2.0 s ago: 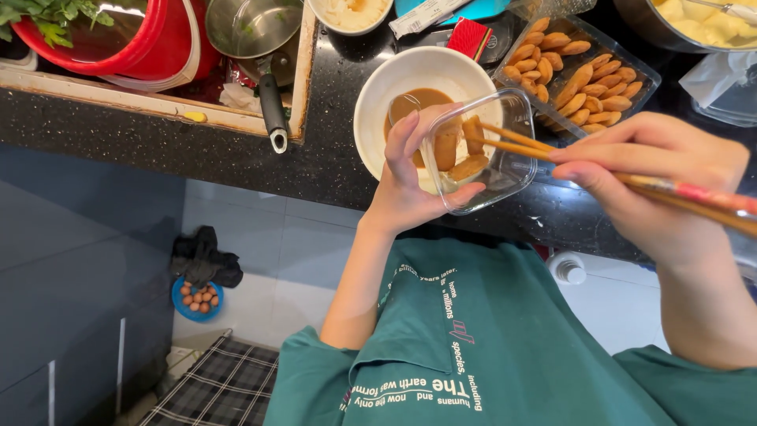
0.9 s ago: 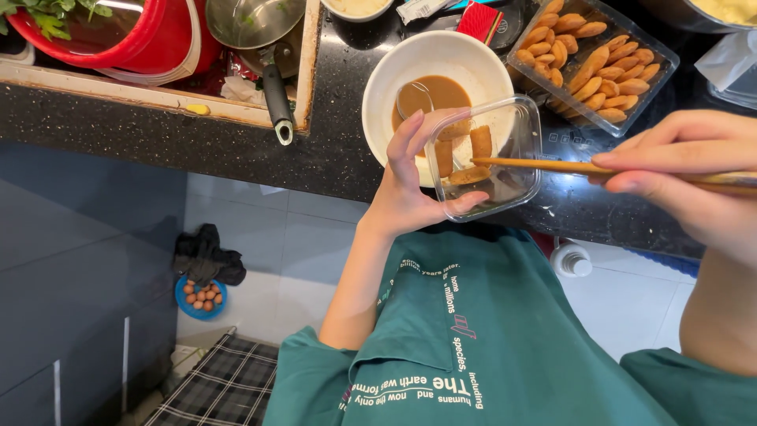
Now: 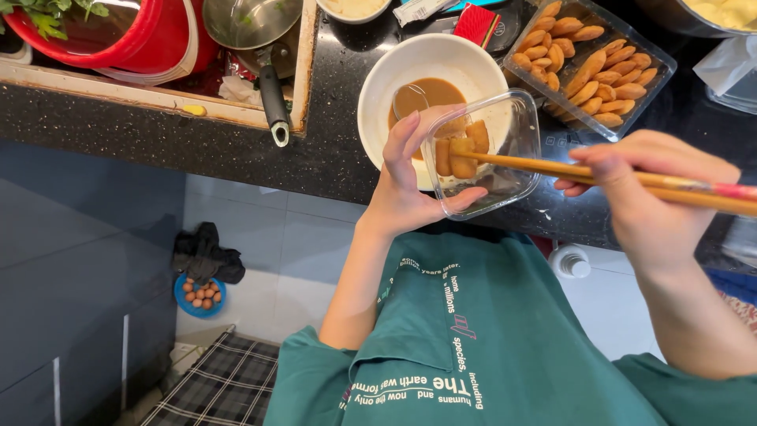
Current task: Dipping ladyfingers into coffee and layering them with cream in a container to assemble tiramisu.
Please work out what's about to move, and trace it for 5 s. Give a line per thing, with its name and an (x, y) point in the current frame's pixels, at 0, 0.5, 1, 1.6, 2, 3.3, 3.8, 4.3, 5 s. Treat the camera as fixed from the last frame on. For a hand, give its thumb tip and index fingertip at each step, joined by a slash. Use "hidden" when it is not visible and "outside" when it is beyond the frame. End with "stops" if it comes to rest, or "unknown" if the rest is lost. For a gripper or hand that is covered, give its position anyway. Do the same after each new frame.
clear square plastic container: (483, 154) (484, 154) (486, 154) (437, 144) (409, 133) (606, 110) (667, 111) outside outside
pair of wooden chopsticks: (621, 180) (622, 174) (615, 220) (609, 163) (664, 143) (434, 119) stops
metal spoon with white handle: outside outside outside outside outside outside outside outside (687, 28)
coffee-soaked ladyfinger piece: (462, 157) (454, 160) (457, 159) (432, 144) (404, 143) (605, 129) (664, 127) (732, 182) (720, 152)
coffee-soaked ladyfinger piece: (478, 137) (478, 139) (479, 142) (451, 130) (414, 119) (629, 102) (687, 101) outside (748, 142)
left hand: (482, 191)/(418, 117) (482, 192)/(418, 118) (481, 192)/(420, 116) (457, 171)/(370, 106) (428, 171)/(321, 114) (606, 163)/(528, 62) (664, 162)/(596, 67) (734, 219)/(747, 87) (728, 187)/(720, 68)
right hand: (594, 153)/(589, 161) (596, 151)/(580, 161) (553, 209)/(554, 195) (743, 183)/(646, 189) (746, 127)/(704, 111) outside outside outside outside/(739, 44)

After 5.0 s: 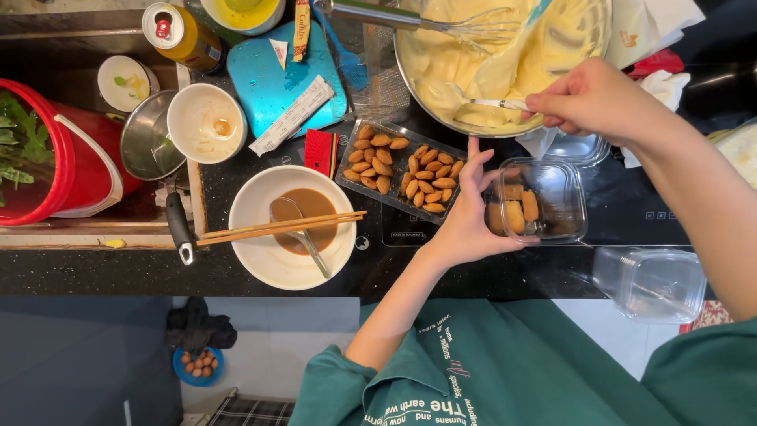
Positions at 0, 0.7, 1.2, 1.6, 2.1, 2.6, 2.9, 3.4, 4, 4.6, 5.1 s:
clear square plastic container: (535, 201) (441, 148) (453, 161) (444, 167) (439, 171) (410, 166) (405, 161) (429, 122) (456, 168) (466, 214) (460, 223)
metal spoon with white handle: (491, 103) (567, 81) (523, 176) (555, 131) (489, 72) (481, 97) (521, 73) (605, 47) (519, 179) (511, 217) (513, 199)
coffee-soaked ladyfinger piece: (513, 217) (435, 172) (444, 187) (438, 190) (433, 195) (410, 192) (406, 188) hidden hidden hidden hidden
coffee-soaked ladyfinger piece: (530, 206) (446, 153) (451, 149) (446, 153) (442, 157) (416, 156) (410, 151) hidden hidden hidden hidden
left hand: (531, 241)/(490, 151) (462, 183)/(386, 122) (473, 198)/(398, 138) (467, 199)/(400, 140) (460, 204)/(396, 149) (436, 202)/(338, 155) (434, 193)/(331, 147) (453, 154)/(354, 95) (466, 200)/(372, 154) (462, 246)/(435, 169) (449, 261)/(419, 177)
right hand: (532, 103)/(530, 112) (653, 105)/(629, 103) (610, 206)/(607, 188) (644, 148)/(606, 160) (512, 93)/(525, 87) (533, 97)/(523, 111) (578, 81)/(560, 94) (709, 67)/(659, 97) (605, 212)/(596, 197) (589, 217)/(576, 212) (589, 205)/(576, 196)

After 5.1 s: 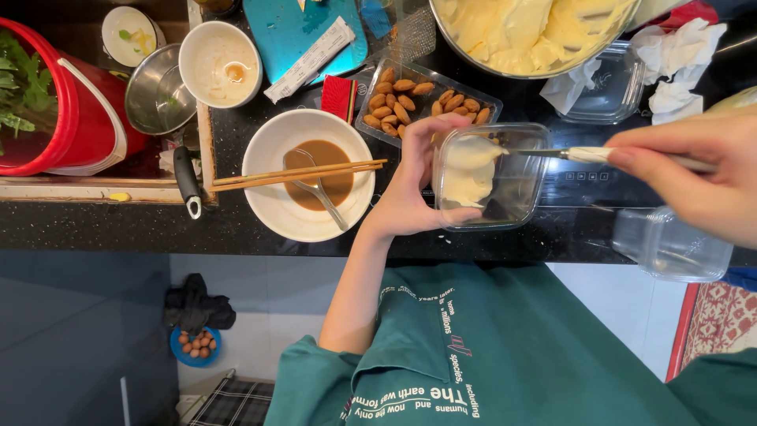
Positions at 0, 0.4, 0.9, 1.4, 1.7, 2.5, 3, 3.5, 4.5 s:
clear square plastic container: (490, 175) (490, 192) (483, 188) (478, 189) (466, 192) (474, 179) (475, 183) (484, 182) (480, 193)
metal spoon with white handle: (544, 153) (545, 178) (542, 181) (534, 171) (523, 179) (527, 175) (519, 177) (518, 171) (536, 176)
left hand: (475, 216)/(449, 125) (458, 233)/(472, 131) (435, 167)/(471, 130) (428, 158)/(458, 130) (405, 146)/(454, 155) (421, 137)/(460, 135) (417, 149)/(447, 158) (427, 147)/(457, 170) (434, 145)/(455, 180)
right hand: (627, 157)/(613, 147) (620, 177)/(610, 167) (606, 182)/(597, 178) (605, 168)/(594, 155) (590, 181)/(581, 171) (599, 168)/(589, 165) (592, 169)/(583, 167) (586, 164)/(581, 163) (609, 167)/(595, 167)

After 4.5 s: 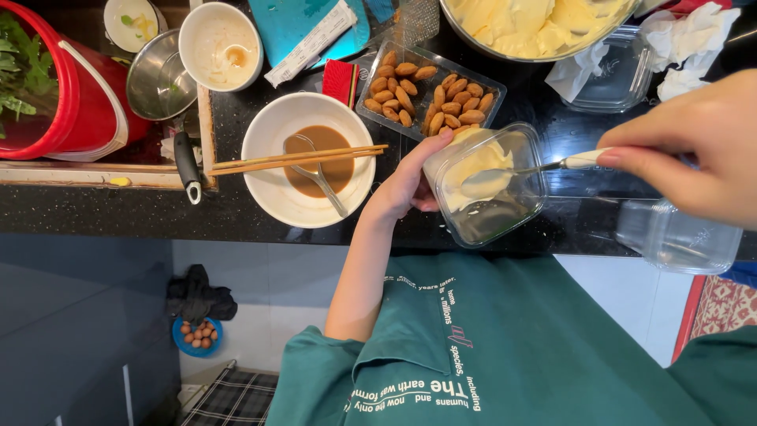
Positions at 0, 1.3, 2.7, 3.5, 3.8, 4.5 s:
clear square plastic container: (486, 185) (447, 148) (462, 118) (486, 151) stops
metal spoon with white handle: (544, 167) (556, 29) outside (534, 163) (535, 162) (557, 159)
left hand: (440, 135)/(461, 171) (401, 138)/(427, 142) (409, 116)/(450, 115) (430, 131)/(453, 137) (421, 129)/(455, 139) (421, 130)/(461, 127)
right hand: (620, 158)/(606, 158) (605, 44)/(602, 41) outside/(674, 21) (622, 184)/(608, 172) (622, 185)/(611, 174) (660, 166)/(644, 156)

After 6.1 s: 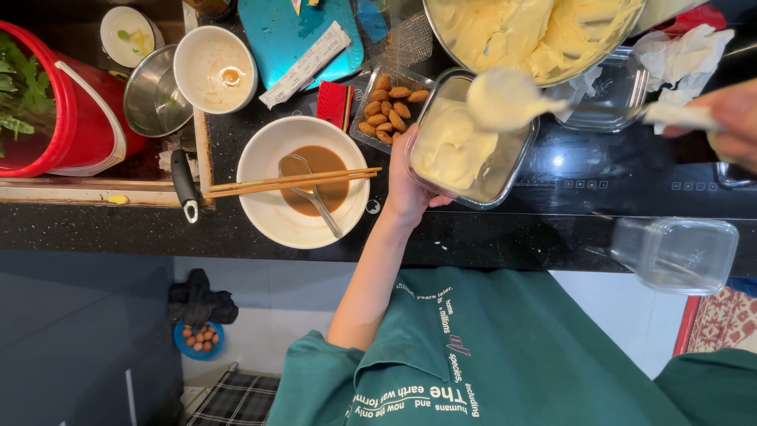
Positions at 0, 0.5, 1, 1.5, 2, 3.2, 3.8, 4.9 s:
clear square plastic container: (471, 140) (401, 116) (412, 166) (354, 187) (345, 179) (444, 186) (446, 188) (438, 183)
metal spoon with white handle: (597, 109) (592, 16) (561, 31) (574, 25) (492, 60) (520, 49) (520, 49) (591, 61)
left hand: (409, 126)/(454, 135) (378, 127)/(431, 103) (381, 176)/(428, 152) (317, 198)/(338, 170) (305, 176)/(338, 154) (428, 194)/(423, 164) (419, 187)/(427, 164) (394, 179)/(407, 163)
right hand: (708, 109)/(670, 124) (632, 21)/(635, 17) (587, 35)/(597, 11) (602, 49)/(606, 2) (504, 79)/(501, 42) (685, 93)/(691, 95) (582, 101)/(598, 66) (619, 85)/(637, 87)

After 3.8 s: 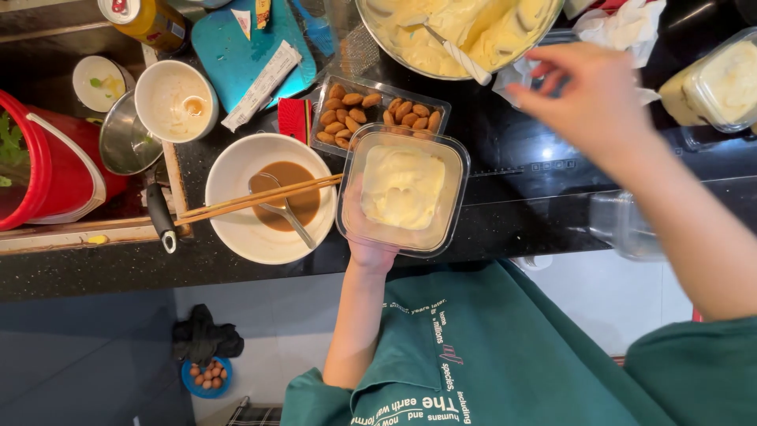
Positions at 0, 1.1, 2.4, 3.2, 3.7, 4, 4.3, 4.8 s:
clear square plastic container: (403, 189) (397, 185) (346, 208) (204, 229) (246, 212) (289, 195) (290, 199) (280, 202)
pair of wooden chopsticks: (260, 198) (260, 198) (260, 198) (287, 165) (478, 100) (476, 145) (440, 103) (455, 93)
metal spoon with white handle: (450, 47) (511, 49) (476, 46) stops
left hand: (376, 191)/(383, 168) (353, 186)/(365, 169) (312, 223)/(312, 197) (176, 245)/(184, 220) (232, 222)/(235, 197) (248, 199)/(274, 177) (251, 201)/(278, 175) (241, 208)/(269, 183)
right hand: (522, 89)/(530, 53) (555, 69)/(570, 69) (637, 78)/(653, 41) (265, 170)/(289, 164) (528, 106)/(525, 99) (462, 126)/(454, 123) (410, 103)/(403, 94) (437, 92)/(419, 84)

